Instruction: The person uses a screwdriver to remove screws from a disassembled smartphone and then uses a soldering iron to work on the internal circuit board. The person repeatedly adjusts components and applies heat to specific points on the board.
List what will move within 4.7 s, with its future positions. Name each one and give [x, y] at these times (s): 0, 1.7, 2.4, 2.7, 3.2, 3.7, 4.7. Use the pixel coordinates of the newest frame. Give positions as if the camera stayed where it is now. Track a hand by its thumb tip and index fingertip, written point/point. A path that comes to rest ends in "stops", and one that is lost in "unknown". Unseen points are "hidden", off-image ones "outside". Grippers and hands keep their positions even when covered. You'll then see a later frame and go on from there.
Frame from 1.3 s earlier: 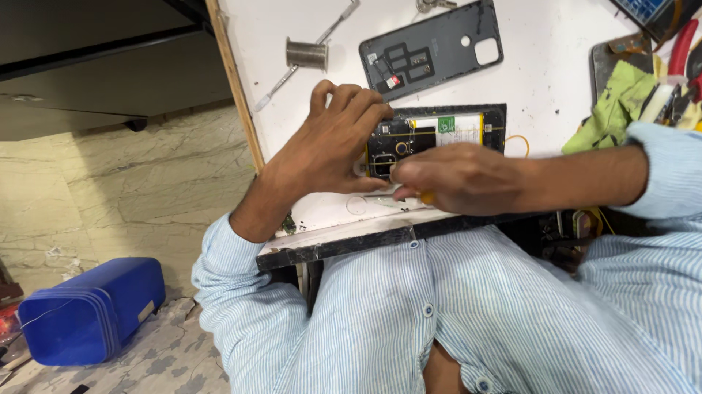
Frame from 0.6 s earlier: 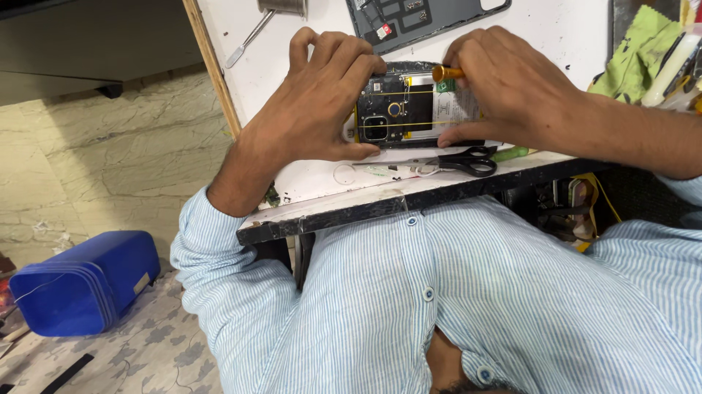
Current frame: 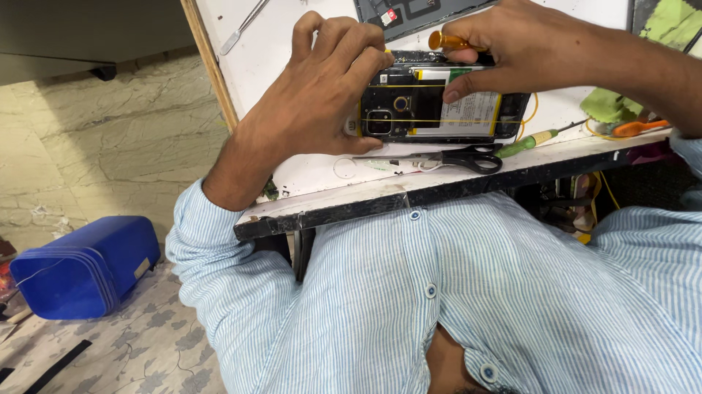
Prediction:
opened smartphone banded to a black and yellow card: [441, 107] [522, 114] [560, 99] [553, 100] [442, 95] [429, 84] [332, 113]
gray phone back cover: [422, 11] hidden [87, 183] outside outside outside outside
orange precision screwdriver: [445, 41] [541, 26] outside outside outside outside [351, 15]
right hand: [448, 101]/[481, 68] [537, 108]/[559, 60] [583, 79]/[632, 37] [574, 73]/[617, 22] [463, 72]/[489, 27] [452, 73]/[438, 41] [352, 101]/[377, 34]

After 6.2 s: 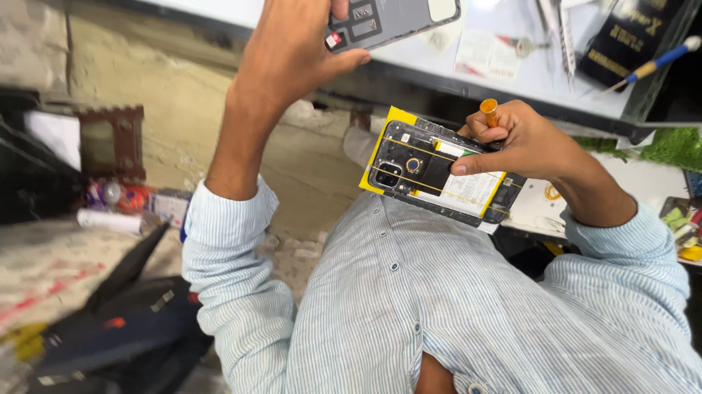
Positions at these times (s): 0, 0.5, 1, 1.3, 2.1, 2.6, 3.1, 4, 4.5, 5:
opened smartphone banded to a black and yellow card: [443, 175] [449, 173] [459, 172] [460, 174] [474, 162] stops
gray phone back cover: [389, 17] [448, 60] [475, 77] [485, 78] [482, 80] [500, 36] stops
orange precision screwdriver: [490, 113] [485, 123] [486, 124] [486, 130] [649, 176] [566, 163] [568, 159] [518, 174] [458, 113] hidden
left hand: [358, 59]/[334, 17] [414, 101]/[408, 61] [436, 117]/[437, 76] [440, 118]/[448, 63] [448, 84]/[445, 60] unknown
right hand: [460, 172]/[508, 141] [459, 174]/[505, 145] [464, 172]/[511, 147] [464, 169]/[499, 145] [697, 191]/[632, 175] [588, 175]/[574, 161] [574, 165]/[612, 161] [525, 180]/[559, 186] [503, 124]/[506, 124] unknown

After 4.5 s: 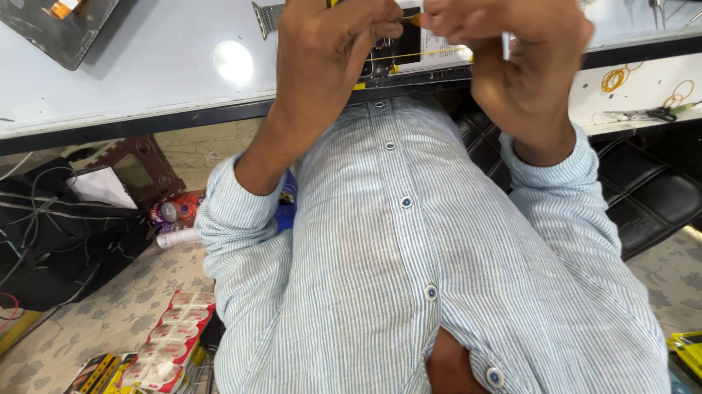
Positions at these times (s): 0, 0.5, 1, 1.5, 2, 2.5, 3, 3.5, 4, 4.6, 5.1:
opened smartphone banded to a black and yellow card: [419, 46] [419, 46] [419, 46] [419, 46] outside [491, 7] [511, 14] [511, 31] [501, 43] [486, 29] [482, 4]
orange precision screwdriver: [415, 19] hidden hidden hidden [390, 41] hidden hidden hidden hidden hidden hidden
left hand: [395, 24]/[391, 17] [394, 84]/[361, 6] [406, 104]/[382, 36] [400, 97]/[377, 42] [399, 86]/outside [407, 63]/outside [401, 88]/outside [396, 87]/outside [406, 90]/outside [405, 78]/outside [404, 71]/outside

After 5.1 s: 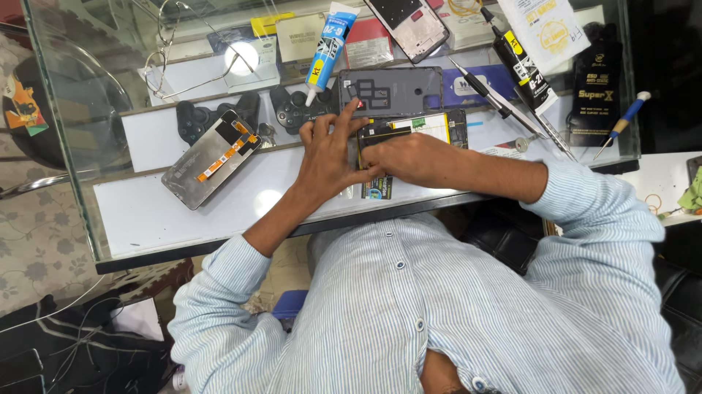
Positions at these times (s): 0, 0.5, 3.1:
left hand: [381, 178]/[352, 101] [378, 177]/[351, 104] [383, 87]/[381, 82]
right hand: [375, 176]/[371, 164] [364, 183]/[368, 168] [402, 75]/[402, 77]

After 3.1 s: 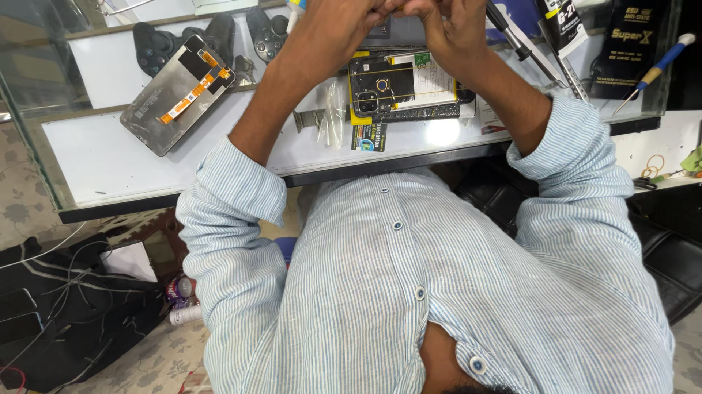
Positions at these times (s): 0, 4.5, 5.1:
orange precision screwdriver: hidden [478, 54] [477, 40]
left hand: [380, 17]/[378, 10] [405, 134]/[411, 65] [402, 133]/[411, 62]
right hand: [405, 2]/[404, 4] [474, 61]/[486, 46] [461, 52]/[485, 18]

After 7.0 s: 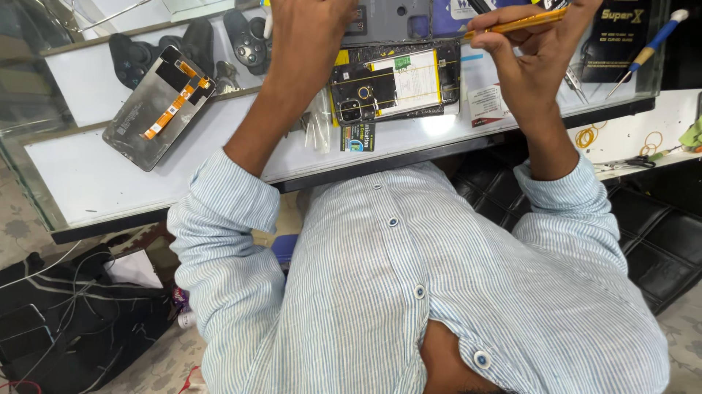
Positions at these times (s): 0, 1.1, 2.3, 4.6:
orange precision screwdriver: [516, 24] [476, 40] [472, 40] [452, 50]
left hand: [349, 12]/[351, 3] [390, 40]/[390, 40] [401, 89]/[405, 38] [393, 112]/[396, 46]
right hand: [482, 29]/outside [444, 38]/[524, 1] [458, 38]/[474, 26] [442, 51]/[450, 39]

